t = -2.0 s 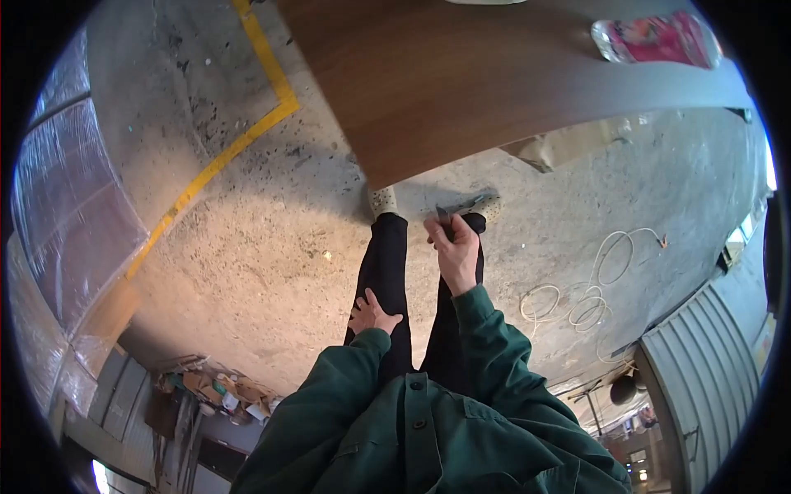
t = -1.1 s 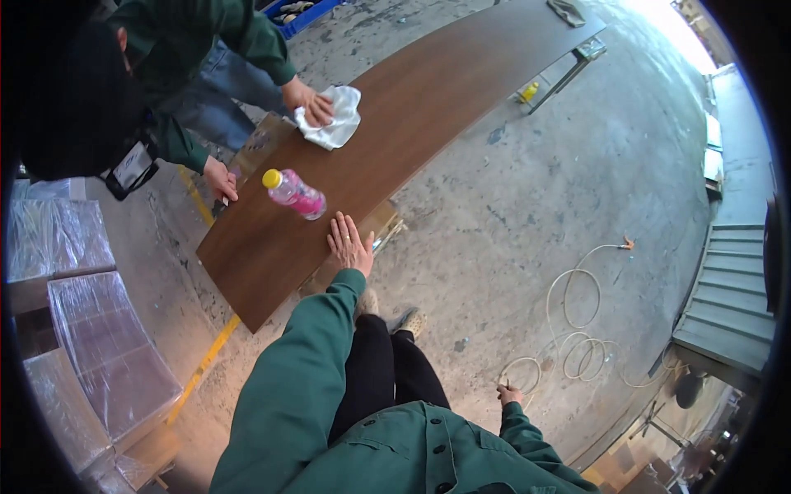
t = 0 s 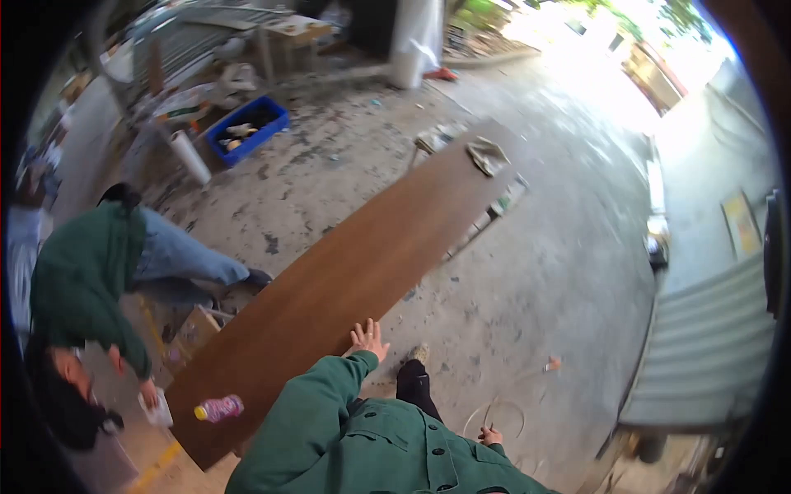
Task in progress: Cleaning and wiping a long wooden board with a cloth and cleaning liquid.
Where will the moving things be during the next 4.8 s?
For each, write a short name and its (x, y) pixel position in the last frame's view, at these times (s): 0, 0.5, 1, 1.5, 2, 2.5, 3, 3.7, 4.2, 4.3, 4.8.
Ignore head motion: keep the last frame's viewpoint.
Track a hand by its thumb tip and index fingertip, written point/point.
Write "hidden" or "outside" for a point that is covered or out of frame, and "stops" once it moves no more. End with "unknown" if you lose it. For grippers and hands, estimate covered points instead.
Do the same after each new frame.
pink plastic bottle with yellow cap: (220, 409) (220, 409) (220, 409) (220, 409) (220, 409) (220, 409) (220, 409) (220, 409) (220, 409) (235, 442) (245, 462)
grayish-white cloth: (487, 156) (487, 156) (487, 156) (487, 165) (486, 165) (381, 267) (258, 351) (197, 408) (203, 432) (207, 453) (213, 489)
small metal scraper blade: (491, 429) (455, 270) (442, 231) (440, 305) (435, 384) (428, 454) (365, 483) hidden hidden hidden hidden
left hand: (389, 345)/(375, 323) (459, 264)/(463, 269) (438, 217)/(445, 221) (444, 259)/(445, 254) (451, 311)/(451, 302) (422, 450)/(420, 436) (356, 480)/(357, 466) (247, 482)/(256, 476) (209, 468)/(197, 457) (219, 477)/(195, 455) outside/(204, 482)
right hand: (484, 428)/(481, 431) (457, 276)/(452, 269) (467, 213)/(465, 206) (477, 149)/(477, 147) (494, 165)/(495, 159) (366, 245)/(363, 246) (238, 336)/(238, 331) (214, 413)/(213, 397) (213, 440)/(219, 420) (215, 456)/(212, 434) (224, 491)/(223, 476)

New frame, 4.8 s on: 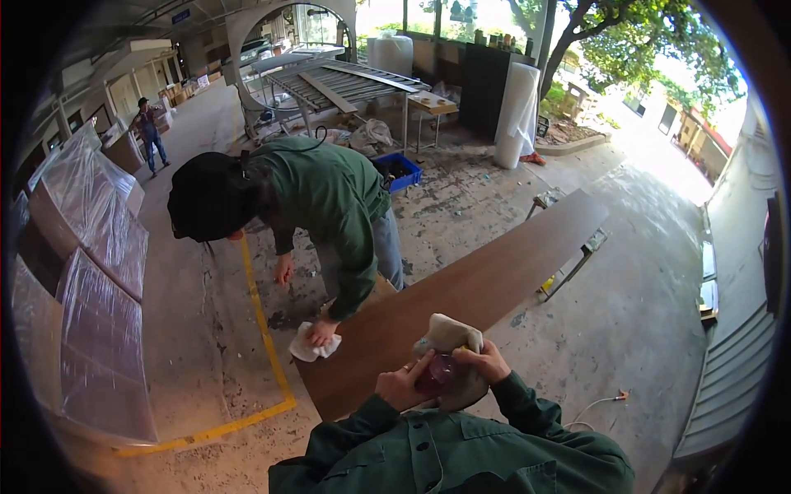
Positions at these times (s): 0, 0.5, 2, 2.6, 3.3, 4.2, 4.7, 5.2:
pink plastic bottle with yellow cap: (435, 373) (399, 363) (370, 390) (365, 426) (342, 415) (283, 417) (297, 423) (364, 397)
grayish-white cloth: (455, 346) (437, 353) (411, 360) (503, 327) (369, 373) (332, 388) (429, 332) (466, 318)
left hand: (440, 393)/(432, 352) (402, 392)/(386, 347) (364, 409)/(358, 378) (382, 427)/(359, 413) (354, 425)/(334, 408) (291, 429)/(273, 412) (305, 433)/(289, 415) (374, 410)/(351, 391)
right hand: (460, 353)/(456, 343) (451, 347)/(438, 347) (424, 357)/(410, 359) (520, 330)/(516, 329) (359, 426)/(354, 408) (323, 441)/(320, 421) (425, 360)/(431, 342) (467, 354)/(463, 332)

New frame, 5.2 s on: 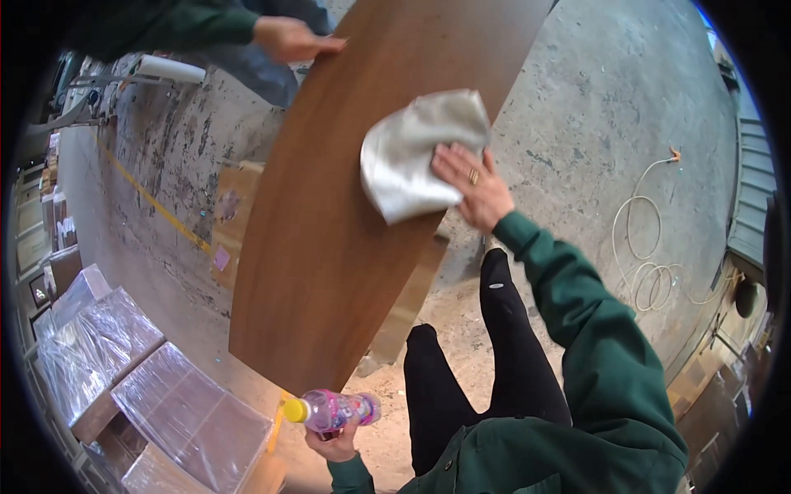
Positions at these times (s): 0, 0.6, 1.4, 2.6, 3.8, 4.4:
pink plastic bottle with yellow cap: (331, 410) (441, 333) (429, 206) (607, 31) outside outside
grayish-white cloth: (420, 153) (417, 181) (461, 78) (509, 38) outside outside
left hand: (356, 419)/(314, 402) (476, 346)/(419, 318) (463, 223)/(406, 193) (632, 47)/(582, 20) outside outside
right hand: (467, 198)/(435, 161) (429, 251)/(427, 219) (483, 140)/(478, 104) (556, 78)/(534, 42) outside outside

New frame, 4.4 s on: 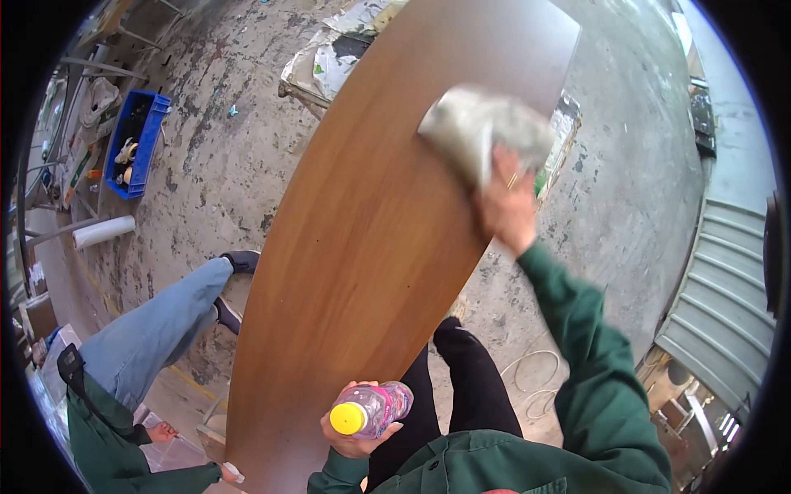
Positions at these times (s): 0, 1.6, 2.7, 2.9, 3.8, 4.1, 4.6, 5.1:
pink plastic bottle with yellow cap: (371, 410) (512, 280) (527, 238) (520, 231) (532, 217) (541, 217) (499, 123) (476, 98)
grayish-white cloth: (484, 133) outside (569, 19) (547, 69) (543, 71) (571, 15) (600, 76) (579, 88)
left hand: (402, 426)/(357, 384) (559, 268)/(471, 261) (574, 229)/(486, 214) (569, 220)/(479, 205) (575, 217)/(499, 184) (582, 216)/(506, 182) (546, 120)/(490, 79) (528, 88)/(465, 54)
right hand: (481, 196)/(485, 167) outside (555, 41)/(561, 27) (540, 108)/(547, 84) (545, 107)/(551, 83) (561, 33)/(580, 26) (611, 79)/(600, 79) (563, 90)/(567, 92)

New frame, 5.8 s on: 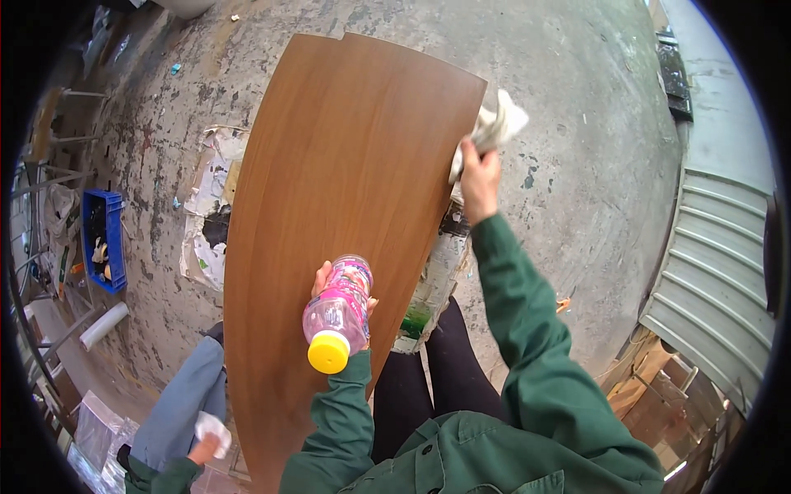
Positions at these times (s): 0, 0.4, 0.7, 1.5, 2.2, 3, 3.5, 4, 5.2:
pink plastic bottle with yellow cap: (339, 312) (341, 309) (339, 304) (336, 303) (328, 292) (304, 285) stops
grayish-white cloth: (492, 130) (503, 85) (489, 132) (473, 59) (354, 21) (502, 95) (391, 353) (277, 303) (277, 291)
left hand: (381, 300)/(320, 269) (384, 299)/(329, 266) (380, 298)/(322, 270) (379, 295)/(322, 275) (372, 282)/(311, 273) (355, 351)/(359, 338) (388, 383)/(381, 372) (308, 302)/(288, 310) (310, 297)/(293, 305)
right hand: (469, 135)/(471, 134) (486, 84)/(489, 88) (471, 129)/(486, 117) (478, 81)/(480, 80) (360, 36)/(366, 39) (484, 128)/(493, 127) (409, 400)/(399, 390) (422, 264)/(424, 262) (475, 126)/(477, 128)

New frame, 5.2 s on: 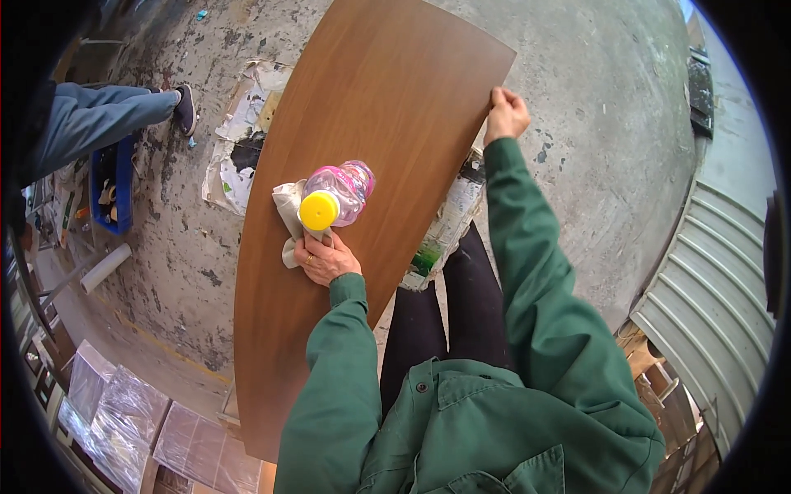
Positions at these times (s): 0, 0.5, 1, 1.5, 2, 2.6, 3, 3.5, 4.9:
right hand: (495, 91)/(496, 93) (494, 96)/(494, 96) (506, 69)/(507, 69) (512, 53)/(515, 52) (506, 57)/(512, 58) (511, 59)/(512, 57) (513, 55)/(513, 55) (510, 46)/(513, 51) (435, 213)/(438, 215)

